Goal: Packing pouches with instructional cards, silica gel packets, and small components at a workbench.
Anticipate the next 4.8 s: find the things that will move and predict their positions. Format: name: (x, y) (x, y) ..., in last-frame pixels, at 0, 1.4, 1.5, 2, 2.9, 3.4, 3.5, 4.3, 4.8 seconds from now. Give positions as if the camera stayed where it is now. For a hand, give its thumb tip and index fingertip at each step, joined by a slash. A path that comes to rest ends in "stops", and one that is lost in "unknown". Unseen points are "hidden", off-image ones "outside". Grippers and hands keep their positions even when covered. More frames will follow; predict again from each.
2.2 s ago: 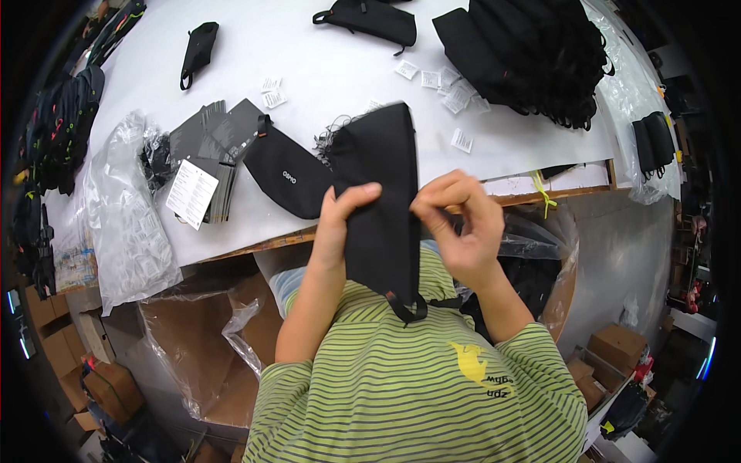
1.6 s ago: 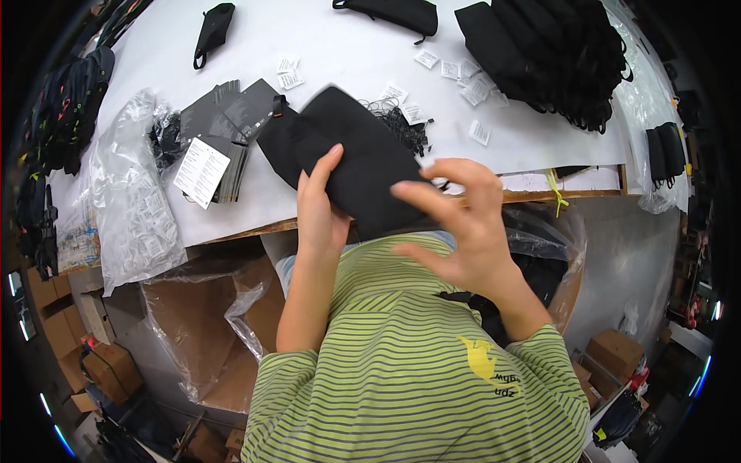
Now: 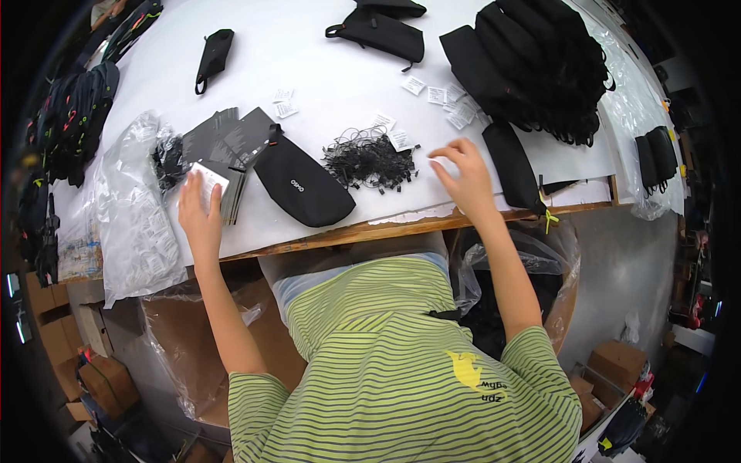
black zip pouch: (301, 182) (301, 182) (301, 182) (301, 182) (301, 182) (290, 184) (270, 172) (296, 186) (298, 186)
folded gray instruction card: (210, 185) (269, 210) (292, 216) (310, 227) (351, 251) (373, 229) (372, 213) (358, 207) (361, 208)
black tag string: hidden (360, 202) (352, 193) (358, 197) (368, 222) (396, 197) (401, 192) (394, 191) (376, 192)
left hand: (212, 188)/(196, 175) (307, 203)/(264, 166) (331, 208)/(311, 192) (340, 214)/(335, 199) (289, 143)/(283, 145) (274, 125)/(262, 125) (261, 113)/(239, 98) (371, 219)/(372, 207) (359, 213)/(356, 208)
right hand: (436, 163)/(436, 154) (344, 182)/(349, 178) (346, 200)/(352, 194) (356, 205)/(360, 197) (361, 221)/(364, 222) (396, 175)/(395, 180) (405, 165)/(403, 171) (408, 141)/(402, 149) (381, 171)/(377, 174)

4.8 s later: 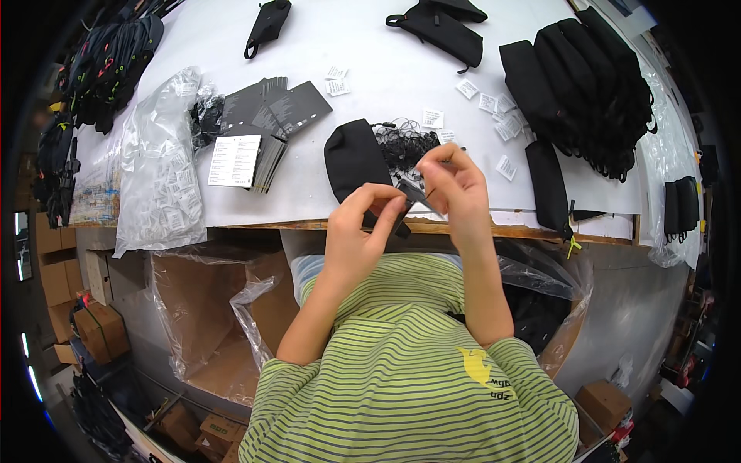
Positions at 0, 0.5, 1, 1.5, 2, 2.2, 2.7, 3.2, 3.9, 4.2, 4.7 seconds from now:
black zip pouch: (357, 162) (360, 161) (356, 173) (343, 178) (351, 177) (345, 180) (345, 180) (345, 180) (345, 180) (345, 180) (367, 187)
folded gray instruction card: (417, 197) (404, 237) (411, 242) (399, 213) (427, 208) (402, 219) (399, 219) (398, 221) (401, 217) (418, 217) (441, 208)
black tag string: (421, 185) (403, 213) (414, 219) (377, 234) (381, 233) (385, 235) (394, 241) (396, 247) (395, 247) (396, 254) (423, 233)
left hand: (400, 203)/(397, 197) (392, 200)/(395, 191) (382, 236)/(390, 224) (361, 245)/(356, 239) (348, 233)/(347, 233) (361, 238)/(359, 237) (383, 243)/(381, 244) (390, 248)/(385, 251) (390, 251)/(385, 251) (392, 247)/(385, 241) (354, 182)/(375, 171)
right hand: (431, 165)/(427, 167) (416, 224)/(417, 221) (437, 221)/(440, 217) (380, 243)/(378, 235) (400, 235)/(400, 231) (407, 232)/(406, 226) (407, 231)/(402, 228) (401, 241)/(401, 230) (397, 241)/(399, 230) (397, 243)/(396, 233) (435, 241)/(434, 233)

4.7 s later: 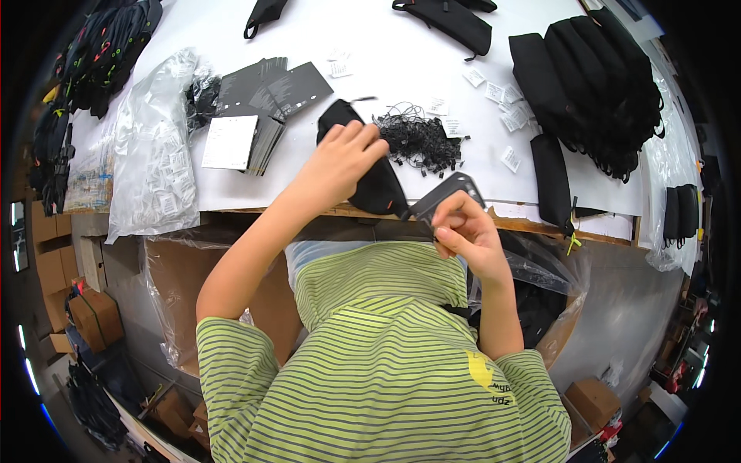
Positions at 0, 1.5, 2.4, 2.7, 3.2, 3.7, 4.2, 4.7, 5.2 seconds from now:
black zip pouch: (368, 171) (371, 238) (423, 244) (427, 267) (427, 259) (446, 202) (383, 173) (413, 208) (409, 220)
folded gray instruction card: (446, 197) (517, 159) (419, 217) hidden hidden hidden hidden hidden hidden
black tag string: (426, 222) (460, 183) hidden hidden hidden hidden hidden hidden hidden
left hand: (354, 166)/(376, 156) (351, 261)/(340, 243) (392, 263)/(393, 245) (404, 278)/(400, 260) (447, 121)/(438, 110) (434, 186)/(436, 175) (368, 158)/(369, 145) (416, 195)/(411, 175) (413, 198)/(410, 179)
right hand: (438, 231)/(437, 222) (543, 195)/(498, 165) (429, 235)/(442, 233) (427, 278)/(435, 271) (448, 296)/(450, 279) (467, 235)/(467, 221) (423, 206)/(424, 192) (470, 166)/(472, 149) (457, 174)/(464, 168)

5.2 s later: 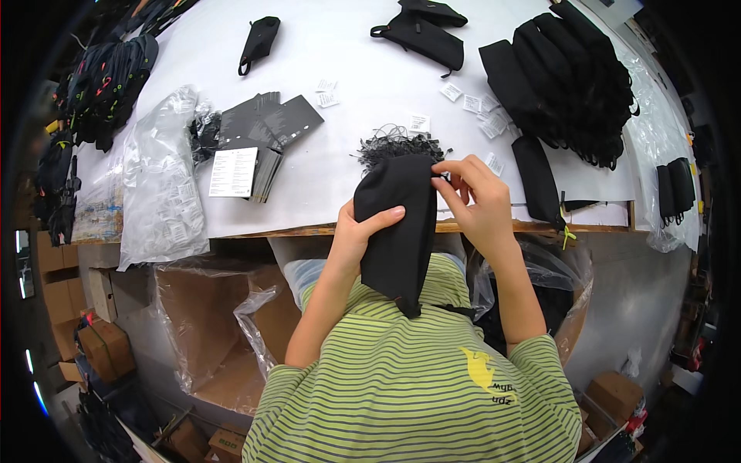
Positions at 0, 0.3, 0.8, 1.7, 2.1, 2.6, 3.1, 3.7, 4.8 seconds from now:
black zip pouch: (397, 229) (375, 219) (346, 202) (365, 207) (388, 196) (390, 226) (545, 168) (549, 177) (549, 177)
folded gray instruction card: (233, 171) (233, 171) (233, 171) (233, 171) (233, 171) (233, 171) (233, 171) (227, 176) (302, 194)
left hand: (400, 209)/(396, 194) (370, 191)/(373, 180) (344, 189)/(341, 174) (320, 185)/(326, 177) (331, 204)/(322, 179) (330, 212)/(343, 204) (243, 189)/(231, 175) (229, 188)/(199, 178) (325, 202)/(296, 174)
right hand: (437, 183)/(442, 176) (416, 227)/(412, 217) (410, 243)/(408, 220) (395, 283)/(372, 249) (422, 231)/(413, 187) (439, 217)/(431, 205) (570, 206)/(576, 189) (475, 182)/(479, 172) (452, 187)/(458, 188)

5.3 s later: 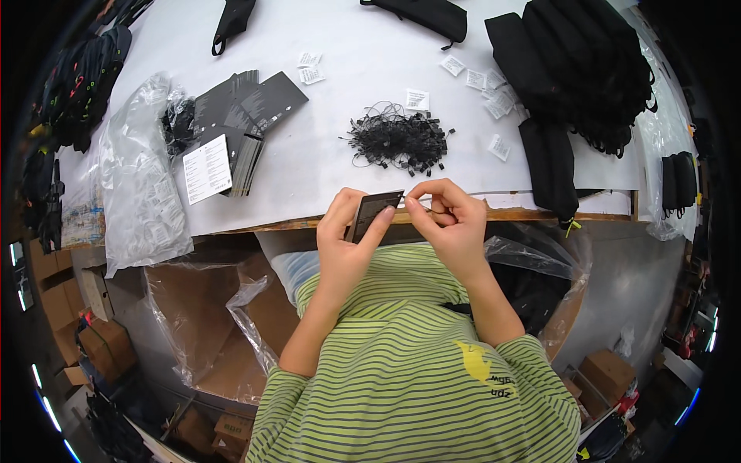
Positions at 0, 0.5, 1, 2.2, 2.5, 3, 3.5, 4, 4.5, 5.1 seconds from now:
black zip pouch: (234, 21) (234, 21) (234, 21) (363, 122) (363, 127) (366, 133) (366, 133) (366, 133) (361, 131) (376, 166)
folded gray instruction card: (375, 215) (379, 242) (393, 218) (422, 168) (408, 183) (410, 195) (406, 195) (410, 194) (409, 239) hidden
black tag string: (417, 205) (406, 214) (404, 192) (399, 182) (393, 192) (402, 190) (403, 202) (400, 215) hidden hidden
left hand: (390, 213)/(382, 206) (380, 220)/(385, 217) (356, 124)/(351, 121) (377, 180)/(381, 170) (377, 188)/(378, 185) (369, 192)/(369, 190) (398, 207)/(393, 206) (393, 220)/(387, 217) (398, 262)/(395, 256) (371, 195)/(378, 178)
right hand: (409, 205)/(414, 200) (404, 219)/(408, 214) (408, 187)/(409, 193) (404, 187)/(402, 185) (396, 198)/(395, 190) (433, 189)/(436, 180) (415, 194)/(411, 198) (407, 212)/(407, 212) (371, 180)/(364, 136) (422, 177)/(411, 151)

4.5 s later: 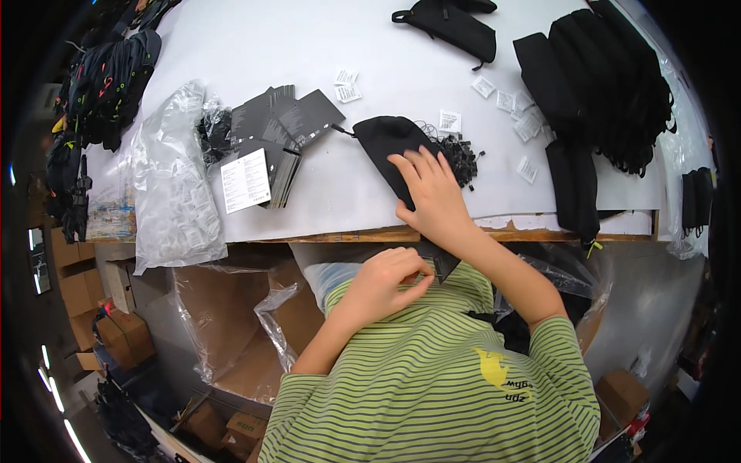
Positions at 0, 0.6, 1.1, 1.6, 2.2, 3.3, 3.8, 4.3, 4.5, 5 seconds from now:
black zip pouch: (396, 153) (411, 191) (394, 222) (378, 195) (383, 252) (437, 263) (437, 275) (477, 219) (481, 211) (378, 197)
folded gray instruction card: (438, 257) hidden hidden (452, 228) (527, 206) hidden hidden hidden hidden hidden
black tag string: hidden hidden hidden (443, 209) (472, 217) hidden hidden hidden hidden hidden
white silica gel packet: (450, 122) (450, 122) (450, 122) (450, 122) (450, 122) (450, 122) (453, 133) (470, 126) hidden hidden
left hand: (426, 278)/(424, 272) (403, 214)/(412, 199) (390, 255)/(402, 235) (368, 236)/(361, 219) (364, 276)/(353, 263) (421, 286)/(422, 272) (462, 154)/(461, 139) (473, 147)/(468, 132) (460, 200)/(457, 179) (382, 204)/(391, 189)
right hand: (403, 199)/(398, 156) (452, 201)/(443, 175) (426, 202)/(414, 184) (435, 231)/(434, 216) (521, 209)/(518, 207) (439, 267)/(457, 263) (456, 296)/(465, 283) (495, 250)/(501, 239) (491, 236)/(497, 223) (428, 244)/(439, 228)

